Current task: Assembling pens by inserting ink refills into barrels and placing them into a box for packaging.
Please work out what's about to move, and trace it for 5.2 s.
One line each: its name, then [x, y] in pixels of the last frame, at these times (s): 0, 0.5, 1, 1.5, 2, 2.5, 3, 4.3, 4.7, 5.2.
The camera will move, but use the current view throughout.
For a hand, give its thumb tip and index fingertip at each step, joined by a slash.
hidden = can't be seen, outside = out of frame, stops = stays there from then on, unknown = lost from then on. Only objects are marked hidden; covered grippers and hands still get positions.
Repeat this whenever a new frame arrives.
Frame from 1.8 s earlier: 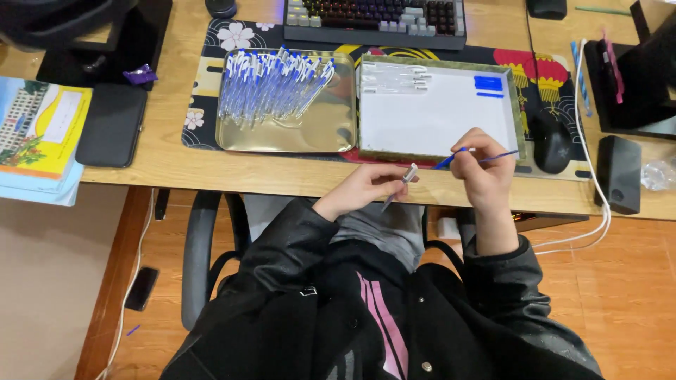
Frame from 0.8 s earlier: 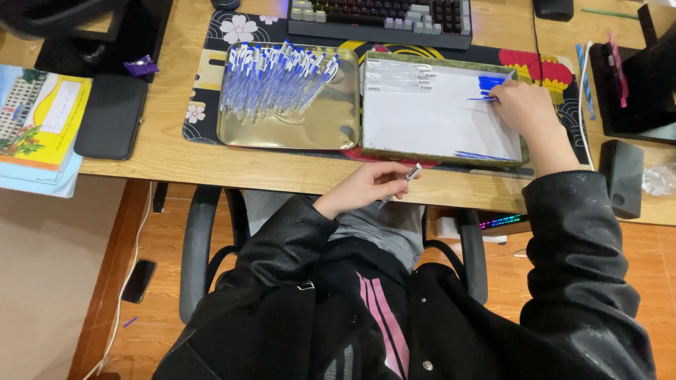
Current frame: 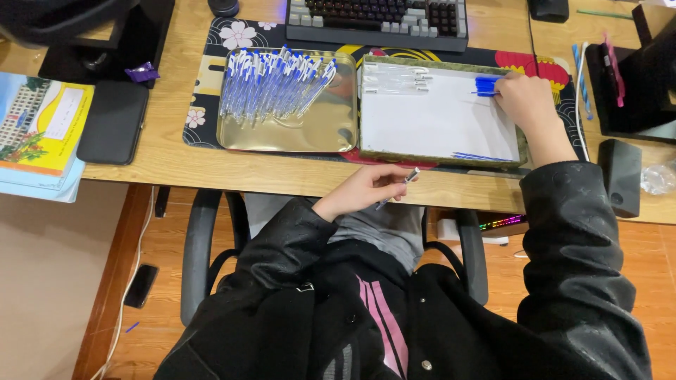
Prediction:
blue ink refill: hidden hidden [489, 91] [416, 205] [404, 202] hidden hidden [378, 136] [390, 122] [378, 134]
clear pen barrel with white clip: [398, 188] [398, 187] [380, 193] [385, 190] [382, 181] [410, 137] [478, 100] [376, 127] [382, 127] [395, 126]
blue ink refill: hidden hidden hidden hidden hidden [392, 153] [402, 140] [390, 135] [383, 132] [391, 145]
left hand: [404, 189]/[416, 175] [404, 190]/[416, 175] [394, 180]/[410, 156] [384, 170]/[384, 143] [371, 150]/[376, 141] [388, 164]/[391, 150] [385, 162]/[391, 154] [380, 158]/[387, 153] [378, 155]/[386, 150] [371, 150]/[375, 133]
right hand: [496, 92]/[505, 96] [494, 91]/[503, 85] [484, 88]/[492, 91] [402, 189]/[390, 186] [387, 182]/[378, 175] [410, 134]/[407, 130] [463, 101]/[453, 89] [380, 151]/[384, 147] [378, 129]/[382, 132] [373, 136]/[375, 135]

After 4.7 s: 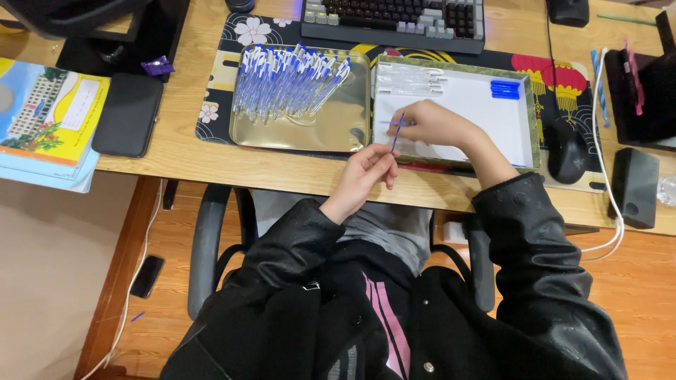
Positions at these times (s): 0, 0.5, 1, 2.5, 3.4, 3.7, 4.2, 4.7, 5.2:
blue ink refill: [404, 123] [392, 136] [489, 133] [480, 124] [408, 97] [408, 95] [530, 108] [580, 158] [559, 158]
clear pen barrel with white clip: [396, 128] [410, 129] [492, 124] [476, 116] [402, 95] [405, 96] [408, 101] stops
blue ink refill: [397, 134] [405, 147] [483, 134] [491, 164] stops
clear pen barrel with white clip: [331, 87] [331, 87] [331, 87] [331, 87] [331, 87] [331, 87] [331, 87] [333, 91] [361, 117]
blue pen plunger: hidden hidden hidden hidden hidden hidden hidden [350, 73] [380, 91]
left hand: [390, 157]/[399, 152] [384, 152]/[388, 135] [392, 160]/[404, 158] [392, 162]/[406, 164] [394, 162]/[407, 165] [396, 164]/[408, 167] [331, 106]/[328, 102] [313, 98]/[318, 89] [364, 124]/[368, 103]
right hand: [391, 131]/[394, 133] [387, 138]/[389, 137] [493, 136]/[498, 131] [486, 127]/[471, 111] [410, 101]/[411, 95] [411, 100]/[414, 93] [525, 112]/[515, 125] [576, 151]/[558, 147] [554, 149]/[544, 136]

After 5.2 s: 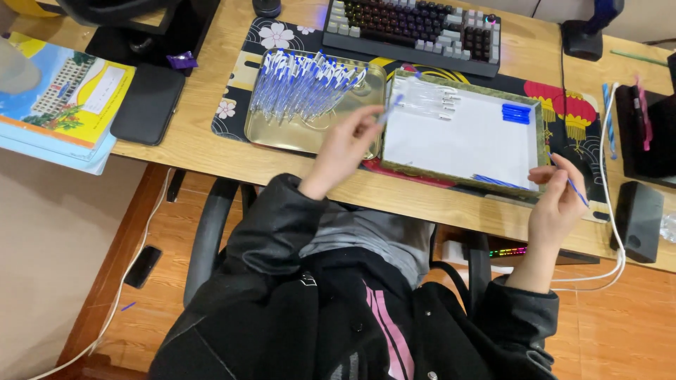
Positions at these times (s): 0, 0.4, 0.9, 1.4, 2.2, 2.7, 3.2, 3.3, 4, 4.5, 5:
blue ink refill: [568, 179] [492, 186] [474, 192] [442, 196] [450, 193] [483, 184] [483, 191] [494, 190] [467, 145] [495, 130] [522, 115]
clear pen barrel with white clip: [382, 118] [442, 194] [424, 173] [418, 176] [425, 178] [424, 184] [431, 192] [431, 192] [412, 177] stops
blue pen plunger: [398, 99] [465, 184] [439, 157] [418, 148] [415, 155] [433, 167] [448, 181] [454, 180] [458, 139] [487, 136] [511, 123]
left hand: [380, 130]/[385, 110] [431, 209]/[447, 186] [425, 181]/[426, 164] [419, 175]/[418, 160] [423, 178]/[420, 160] [425, 193]/[422, 174] [431, 199]/[430, 183] [431, 199]/[431, 183] [411, 183]/[416, 171] [411, 182]/[417, 171] [413, 183]/[420, 175]
right hand: [564, 170]/[554, 157] [489, 177]/[474, 168] [468, 182]/[450, 172] [431, 185]/[424, 175] [436, 179]/[428, 173] [479, 178]/[451, 185] [452, 180]/[449, 174] [460, 176]/[457, 171] [455, 146]/[453, 137] [485, 141]/[483, 136] [510, 128]/[512, 128]

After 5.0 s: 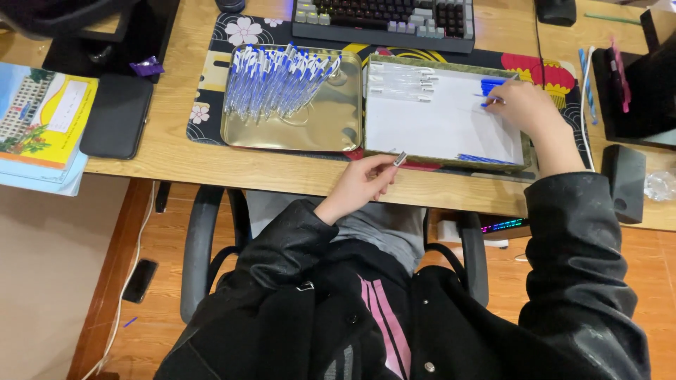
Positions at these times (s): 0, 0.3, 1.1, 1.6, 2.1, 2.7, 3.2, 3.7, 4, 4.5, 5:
blue ink refill: [500, 90] [503, 87] [534, 101] [554, 110] [561, 113] [419, 205] [416, 168] [462, 144] [511, 125] [430, 130] [383, 133]
clear pen barrel with white clip: [392, 167] [393, 168] [401, 165] [398, 161] [391, 162] [385, 177] [413, 172] [433, 124] [490, 101] [428, 115] [375, 128]
blue ink refill: hidden hidden hidden hidden hidden hidden hidden [394, 156] [390, 155] [385, 144] [386, 144]
left hand: [395, 172]/[401, 162] [395, 173]/[403, 165] [396, 173]/[402, 166] [393, 171]/[399, 158] [390, 168]/[393, 160] [385, 173]/[388, 156] [388, 177]/[400, 163] [388, 165]/[400, 176] [383, 163]/[391, 184] [377, 155]/[387, 178] [379, 154]/[385, 179]
right hand: [489, 105]/[490, 104] [501, 105]/[505, 106] [492, 99]/[505, 91] [553, 112]/[559, 117] [556, 114]/[564, 122] [404, 204]/[399, 182] [425, 171]/[425, 162] [429, 126]/[430, 125] [483, 99]/[476, 104] [413, 118]/[406, 112] [389, 148]/[391, 150]

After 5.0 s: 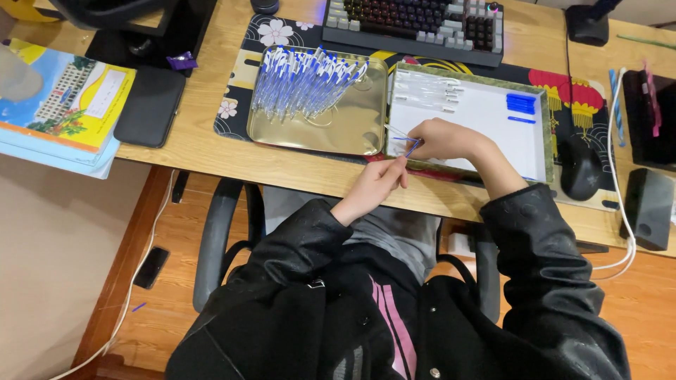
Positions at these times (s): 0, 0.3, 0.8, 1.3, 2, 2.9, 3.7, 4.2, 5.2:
blue ink refill: [407, 139] [407, 138] [444, 118] [578, 133] [558, 115] [413, 101] [554, 122] [576, 146] [604, 140]
clear pen barrel with white clip: [401, 134] [402, 132] [441, 108] [569, 116] [534, 106] [419, 106] [424, 111] stops
blue ink refill: [411, 150] [411, 149] [421, 153] [431, 96] [510, 172] hidden [507, 170] stops
left hand: [403, 159]/[406, 185] [404, 158]/[407, 183] [406, 168]/[413, 174] [418, 98]/[417, 97] [499, 165]/[494, 163] [434, 151]/[436, 136] [416, 140]/[420, 140] [413, 139]/[418, 143] [347, 98]/[342, 90]
right hand: [412, 155]/[413, 157] [410, 154]/[411, 156] [438, 126]/[436, 128] [569, 137]/[578, 156] [536, 125]/[557, 131] [419, 110]/[420, 105] [545, 116]/[556, 137] [570, 147]/[576, 138] [596, 142]/[579, 132]

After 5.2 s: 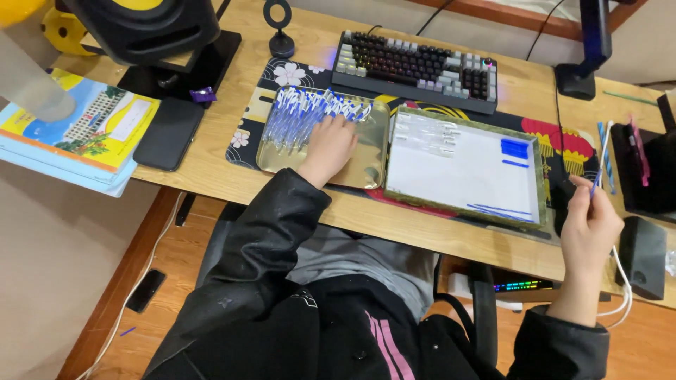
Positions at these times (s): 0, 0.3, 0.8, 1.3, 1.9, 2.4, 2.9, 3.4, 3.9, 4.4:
blue ink refill: [595, 188] [609, 193] [567, 198] [474, 223] [472, 225] [457, 242] [453, 232] [468, 225] [470, 225] [497, 229]
clear pen with white clip and blue plunger: [357, 116] [357, 115] [371, 135] [418, 224] [421, 223] [414, 221] [415, 223] [414, 229] [424, 233] [430, 240]
left hand: [356, 136]/[352, 129] [337, 140]/[343, 134] [360, 152]/[359, 147] [409, 223]/[412, 212] [409, 209]/[418, 207] [414, 210]/[415, 198] [417, 218]/[415, 201] [420, 229]/[417, 211] [426, 235]/[421, 218] [430, 244]/[434, 228]
right hand: [588, 190]/[572, 180] [589, 191]/[565, 184] [552, 200]/[530, 233] [444, 218]/[434, 213] [465, 215]/[436, 207] [432, 220]/[421, 212] [429, 218]/[424, 213] [477, 220]/[445, 210] [438, 223]/[438, 215] [464, 219]/[462, 215]

